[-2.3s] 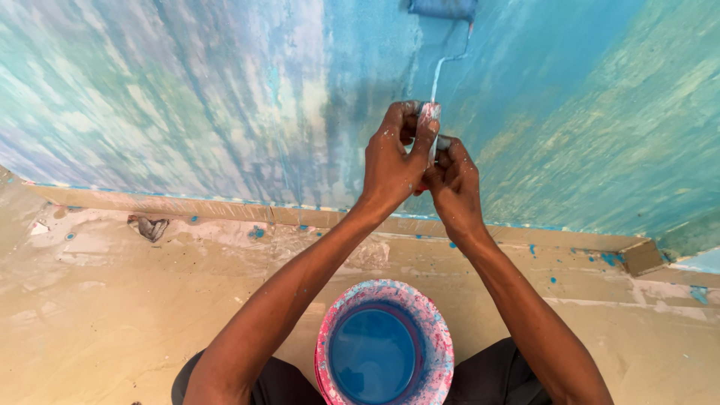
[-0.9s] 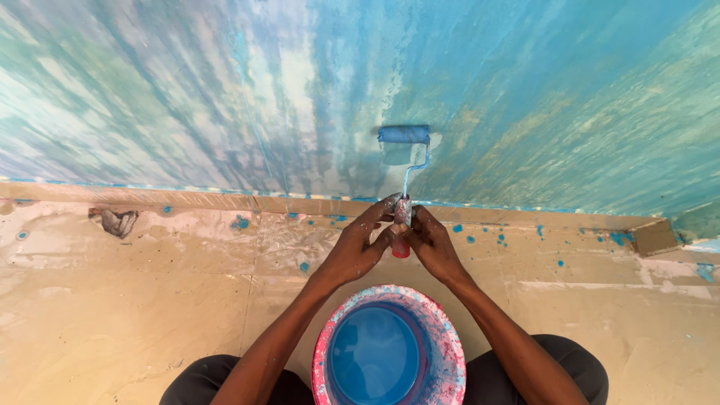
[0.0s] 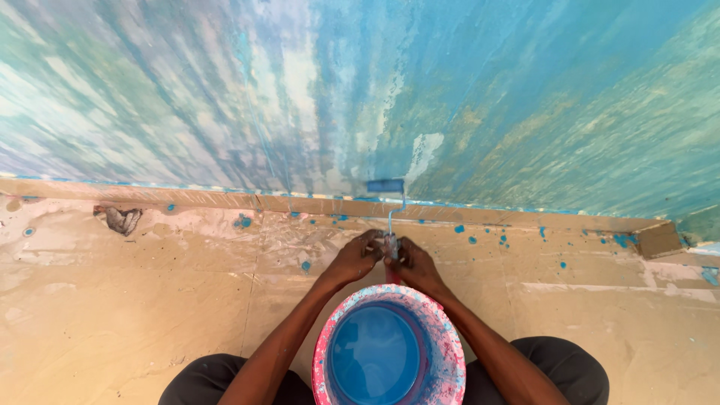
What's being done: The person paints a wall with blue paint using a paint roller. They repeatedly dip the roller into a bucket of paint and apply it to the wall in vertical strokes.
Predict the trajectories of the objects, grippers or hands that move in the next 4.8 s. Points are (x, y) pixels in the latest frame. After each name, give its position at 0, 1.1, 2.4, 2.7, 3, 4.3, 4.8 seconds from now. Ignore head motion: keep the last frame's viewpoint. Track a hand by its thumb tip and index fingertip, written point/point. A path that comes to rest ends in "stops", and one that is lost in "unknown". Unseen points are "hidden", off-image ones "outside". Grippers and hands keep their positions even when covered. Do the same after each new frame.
small blue paint roller with red handle: (390, 225) (385, 224) (374, 234) (373, 235) (371, 236) (382, 204) (394, 187)
left hand: (384, 251)/(387, 232) (381, 249)/(385, 237) (365, 246)/(365, 245) (362, 245)/(364, 244) (364, 247)/(363, 247) (375, 229)/(375, 216) (381, 229)/(380, 202)
right hand: (386, 257)/(390, 247) (384, 257)/(395, 246) (366, 270)/(365, 258) (364, 268)/(363, 253) (364, 269)/(361, 256) (378, 239)/(376, 227) (390, 228)/(387, 218)

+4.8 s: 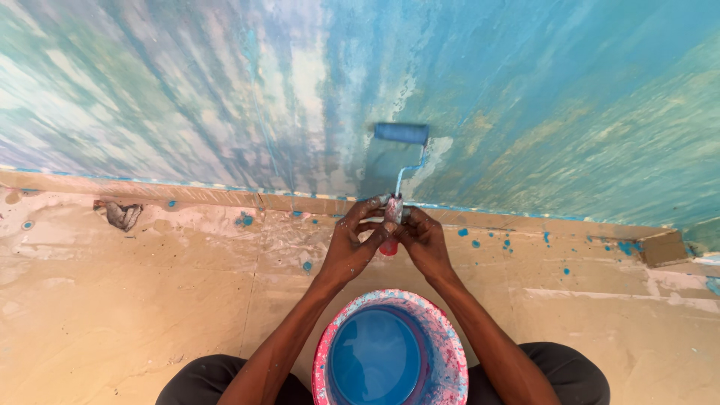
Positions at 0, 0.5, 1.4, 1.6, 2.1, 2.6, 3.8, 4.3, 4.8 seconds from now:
small blue paint roller with red handle: (398, 189) (403, 181) (397, 218) (407, 198) (395, 225) (394, 234) (396, 239) (404, 233) (408, 232)
left hand: (384, 231)/(383, 203) (386, 233)/(385, 205) (399, 249)/(395, 227) (400, 241)/(394, 214) (391, 249)/(391, 235) (393, 259)/(391, 247) (390, 265)/(391, 251) (396, 262)/(396, 247) (401, 261)/(398, 246)
right hand: (392, 230)/(390, 219) (396, 228)/(395, 218) (395, 248)/(390, 237) (405, 236)/(400, 225) (393, 254)/(388, 246) (389, 262)/(387, 258) (392, 266)/(392, 264) (401, 265)/(400, 258) (406, 265)/(404, 258)

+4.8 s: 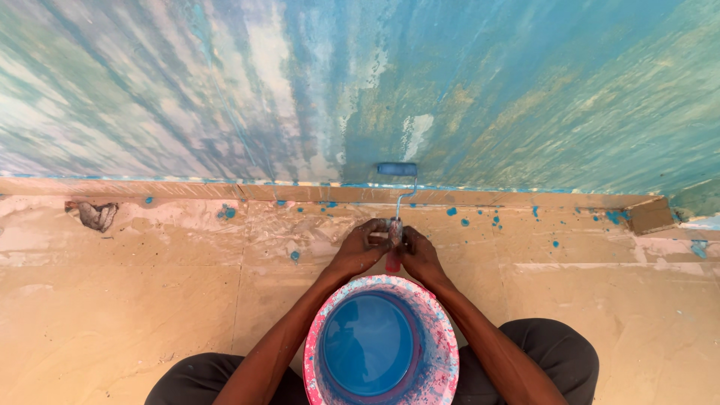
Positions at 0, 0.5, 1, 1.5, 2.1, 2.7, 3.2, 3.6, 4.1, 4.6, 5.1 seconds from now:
small blue paint roller with red handle: (397, 214) (394, 217) (398, 207) (396, 208) (401, 196) (405, 191) (403, 192) (407, 183) (404, 185) (411, 175) (414, 167)
left hand: (391, 243)/(388, 228) (390, 241)/(387, 229) (396, 237)/(394, 216) (396, 238)/(392, 216) (396, 235)/(391, 208) (396, 236)/(394, 209) (400, 238)/(393, 212) (403, 239)/(399, 211) (398, 236)/(395, 212) (400, 233)/(396, 205) (402, 232)/(396, 201)
right hand: (397, 247)/(394, 240) (392, 248)/(389, 243) (397, 236)/(390, 226) (393, 232)/(386, 224) (397, 219)/(390, 212) (396, 223)/(393, 217) (396, 221)/(393, 217) (400, 217)/(397, 210) (398, 219)/(394, 213) (404, 215)/(402, 211) (407, 212)/(405, 206)

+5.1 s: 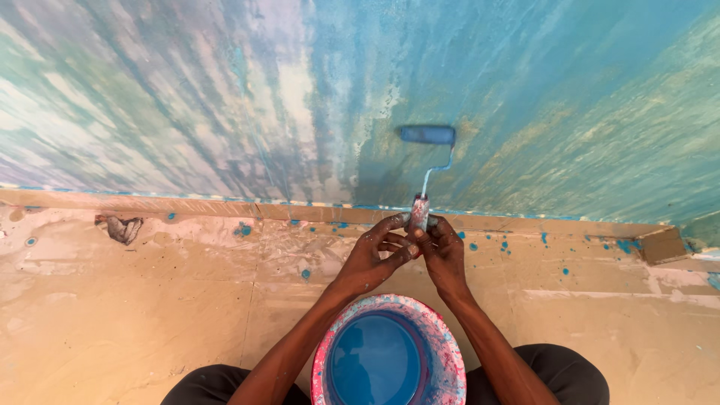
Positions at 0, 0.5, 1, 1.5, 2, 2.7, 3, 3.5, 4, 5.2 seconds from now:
small blue paint roller with red handle: (423, 191) (423, 188) (421, 190) (423, 192) (421, 195) (421, 159) (409, 189) (420, 170) (438, 137) (443, 119)
left hand: (410, 254)/(406, 224) (409, 253)/(408, 227) (408, 246)/(405, 225) (411, 242)/(407, 223) (413, 237)/(407, 222) (412, 238)/(405, 201) (402, 230)/(395, 218) (408, 234)/(401, 207) (412, 247)/(401, 192) (412, 248)/(399, 194)
right hand: (416, 234)/(414, 229) (419, 232)/(418, 225) (417, 236)/(416, 229) (414, 237)/(414, 223) (414, 235)/(412, 222) (414, 212)/(414, 197) (406, 231)/(404, 221) (410, 219)/(409, 209) (425, 197)/(423, 185) (428, 178)/(426, 169)

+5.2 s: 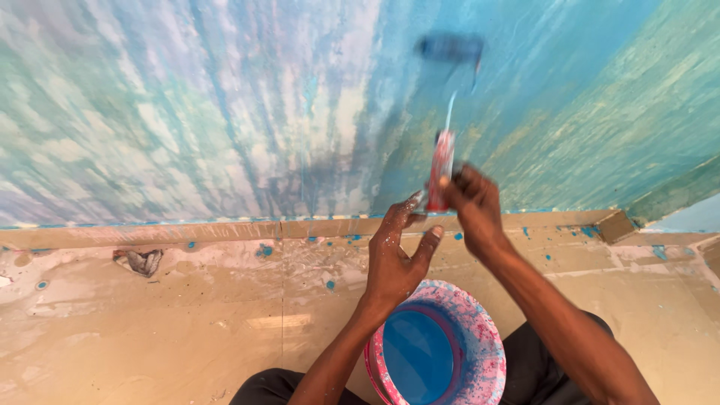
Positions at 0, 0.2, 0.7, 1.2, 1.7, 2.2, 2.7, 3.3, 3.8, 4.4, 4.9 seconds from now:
small blue paint roller with red handle: (447, 130) (447, 134) (436, 149) (440, 133) (447, 114) (449, 121) (442, 142) (469, 315) (423, 331) (454, 335) (535, 317)
left hand: (442, 233)/(421, 192) (443, 235)/(424, 193) (435, 230)/(415, 195) (445, 237)/(420, 193) (456, 244)/(428, 197) (440, 235)/(416, 196) (412, 224)/(403, 202) (350, 222)/(350, 219) (338, 277)/(341, 281) stops
right hand: (440, 179)/(435, 173) (443, 180)/(438, 173) (434, 189)/(428, 182) (434, 178)/(428, 172) (440, 164)/(433, 160) (443, 169)/(436, 164) (440, 191)/(434, 189) (502, 347)/(500, 331) (447, 337)/(438, 316) (491, 352)/(483, 327) (581, 354)/(592, 328)

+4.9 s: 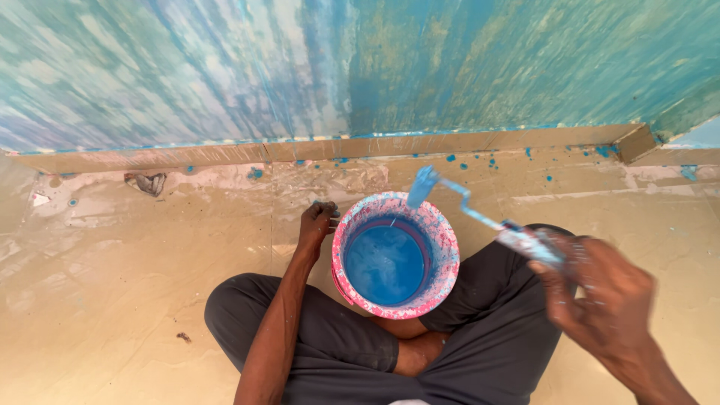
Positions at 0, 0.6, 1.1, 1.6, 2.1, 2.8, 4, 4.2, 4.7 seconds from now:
small blue paint roller with red handle: (497, 227) (445, 272) (437, 293) (435, 297) (428, 286) (423, 275) (396, 268) (392, 274) (377, 248)
pink bucket of blue paint: (396, 255) (396, 255) (396, 255) (396, 255) (396, 250) (342, 245) (349, 250) stops
left hand: (333, 202)/(336, 209) (331, 207)/(335, 213) (330, 208)/(335, 213) (322, 197)/(330, 203) (340, 203)/(338, 217) (286, 198)/(270, 208) (364, 309)/(355, 315) (348, 316)/(335, 325) (362, 343)/(354, 353)
right hand: (536, 261)/(550, 236) (476, 293)/(478, 269) (475, 312)/(458, 314) (470, 320)/(448, 322) (459, 308)/(440, 314) (454, 295)/(431, 308) (428, 280)/(407, 294) (427, 282)/(411, 296) (409, 245)/(406, 267)

